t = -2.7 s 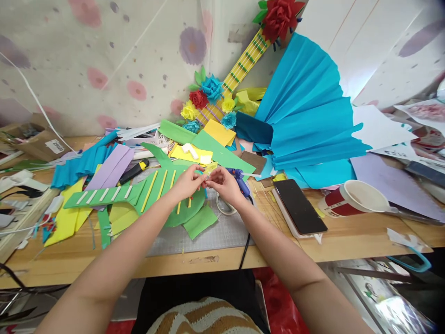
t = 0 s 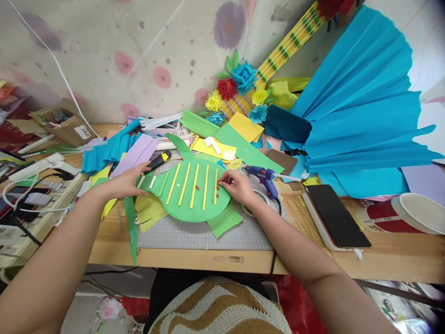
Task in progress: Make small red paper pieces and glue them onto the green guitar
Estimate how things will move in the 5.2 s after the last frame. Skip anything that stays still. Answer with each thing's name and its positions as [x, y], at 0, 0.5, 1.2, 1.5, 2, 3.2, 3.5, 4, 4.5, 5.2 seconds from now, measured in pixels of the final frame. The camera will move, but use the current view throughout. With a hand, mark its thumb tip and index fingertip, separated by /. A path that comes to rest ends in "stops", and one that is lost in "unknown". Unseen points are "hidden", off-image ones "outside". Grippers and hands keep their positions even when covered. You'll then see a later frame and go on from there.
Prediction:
blue hot glue gun: [266, 177] [266, 177] [266, 177] [266, 177] [266, 177] [266, 177] [266, 177] [250, 189] [250, 183] [247, 174]
left hand: [149, 191]/[152, 161] [149, 190]/[150, 164] [149, 191]/[150, 165] [149, 191]/[150, 166] [150, 190]/[153, 167] [216, 179]/[211, 173] [208, 173]/[201, 169] [210, 169]/[202, 167] [212, 172]/[204, 169] [213, 173]/[207, 171]
right hand: [219, 183]/[220, 183] [220, 185]/[221, 186] [219, 185]/[222, 185] [219, 185]/[221, 185] [219, 184]/[222, 183] [221, 180]/[223, 178] [316, 160]/[302, 161] [269, 183]/[256, 177] [256, 188]/[254, 182] [242, 182]/[242, 180]

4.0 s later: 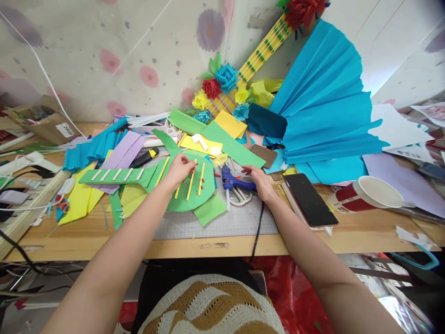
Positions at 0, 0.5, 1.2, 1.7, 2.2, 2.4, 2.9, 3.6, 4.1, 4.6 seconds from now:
blue hot glue gun: [235, 181] [235, 175] [231, 166] [229, 168] [229, 168] [229, 168] [229, 169] [246, 161] [244, 163] [244, 164]
small red paper piece: [196, 164] [198, 165] [201, 166] [203, 167] [202, 167] [203, 167] [203, 167] [206, 166] [207, 170] [209, 171]
left hand: [196, 162]/[188, 160] [198, 165]/[190, 162] [199, 166]/[193, 163] [200, 168]/[194, 166] [200, 169]/[194, 165] [200, 168]/[194, 165] [200, 168]/[195, 166] [205, 168]/[201, 158] [203, 173]/[206, 166] [203, 174]/[208, 168]
right hand: [251, 173]/[240, 169] [239, 179]/[239, 174] [226, 172]/[227, 172] [224, 176]/[221, 171] [224, 176]/[220, 170] [223, 176]/[221, 171] [224, 177]/[222, 171] [240, 166]/[241, 167] stops

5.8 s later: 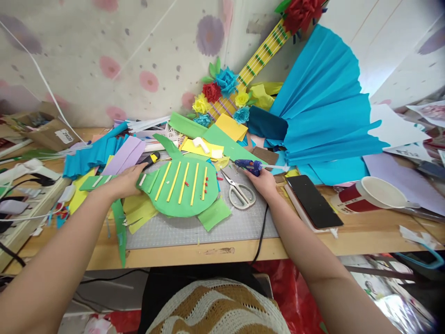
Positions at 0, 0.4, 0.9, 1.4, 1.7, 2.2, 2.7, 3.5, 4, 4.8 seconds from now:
green paper guitar: [174, 186] [171, 183] [172, 183] [176, 184] [177, 183] [176, 181] [166, 176] stops
left hand: [143, 193]/[148, 165] [142, 189]/[144, 160] [143, 193]/[141, 163] [146, 193]/[146, 165] [149, 192]/[150, 164] [143, 182]/[149, 160] [193, 173]/[195, 169] [196, 178]/[200, 172] stops
right hand: [245, 170]/[252, 175] [244, 176]/[258, 167] [255, 188]/[267, 186] [218, 174]/[218, 174] [215, 171]/[214, 171] [214, 171]/[213, 172] [212, 173]/[211, 174] stops

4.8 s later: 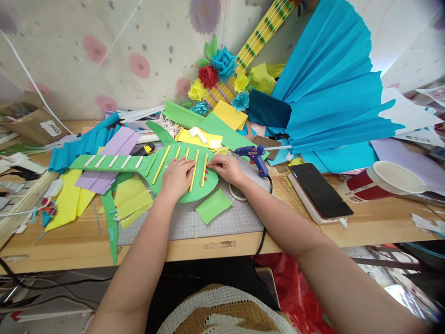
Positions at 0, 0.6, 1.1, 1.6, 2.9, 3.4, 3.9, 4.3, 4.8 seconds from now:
white-handled scissors: [236, 192] [236, 192] [236, 192] [236, 192] [213, 159] [209, 168] stops
small red paper piece: [183, 169] [183, 169] [183, 169] [184, 170] [190, 163] [189, 162] [191, 163] [192, 162] [188, 163]
left hand: [192, 168]/[198, 163] [192, 169]/[198, 163] [178, 163]/[180, 150] [186, 171]/[184, 172] [191, 161]/[189, 160] [192, 162]/[192, 162] [195, 164]/[195, 164] [193, 163]/[194, 163] [192, 162]/[193, 167]
right hand: [209, 165]/[207, 167] [209, 165]/[207, 167] [219, 165]/[212, 158] [216, 159]/[215, 159] [217, 170]/[221, 161] [205, 180]/[214, 171] [207, 177]/[217, 174] [208, 178]/[216, 171] [207, 178]/[218, 175]

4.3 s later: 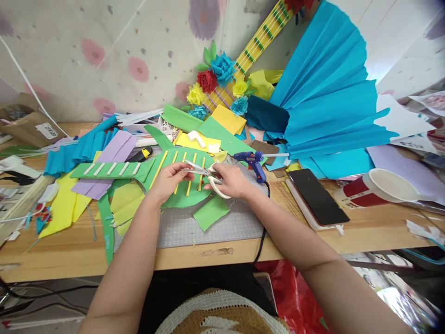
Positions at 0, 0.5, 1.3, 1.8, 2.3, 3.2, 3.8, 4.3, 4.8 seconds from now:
blue hot glue gun: [254, 161] [254, 161] [254, 161] [254, 161] [254, 161] [252, 160] [250, 157] [245, 161] [245, 161]
white-handled scissors: [209, 174] [207, 175] [208, 175] [206, 176] [233, 166] [243, 186] stops
small red paper piece: [190, 170] [187, 171] [187, 170] [186, 173] [187, 168] [190, 160] [206, 157] [208, 159] [208, 160]
left hand: [192, 169]/[192, 169] [190, 168]/[191, 173] [190, 168]/[189, 176] [190, 169]/[187, 179] [188, 164]/[186, 166] [191, 161]/[191, 159] [210, 158]/[206, 156] [209, 159]/[206, 160] [210, 160]/[206, 161]
right hand: [206, 184]/[214, 177] [205, 184]/[217, 181] [205, 184]/[217, 181] [204, 184]/[216, 180] [230, 173]/[239, 176] [251, 172]/[261, 166] [242, 162]/[242, 169] [234, 167]/[235, 171] unknown

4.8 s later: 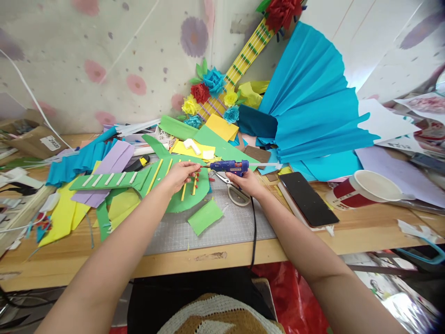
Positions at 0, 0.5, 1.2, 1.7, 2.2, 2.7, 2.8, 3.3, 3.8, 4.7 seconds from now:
left hand: [203, 166]/[199, 167] [205, 167]/[200, 169] [204, 168]/[201, 171] [202, 166]/[200, 167] [196, 163]/[195, 162] [197, 168]/[195, 148] [198, 170]/[197, 150] [194, 167]/[194, 150] [195, 167]/[195, 153] [178, 159]/[180, 150]

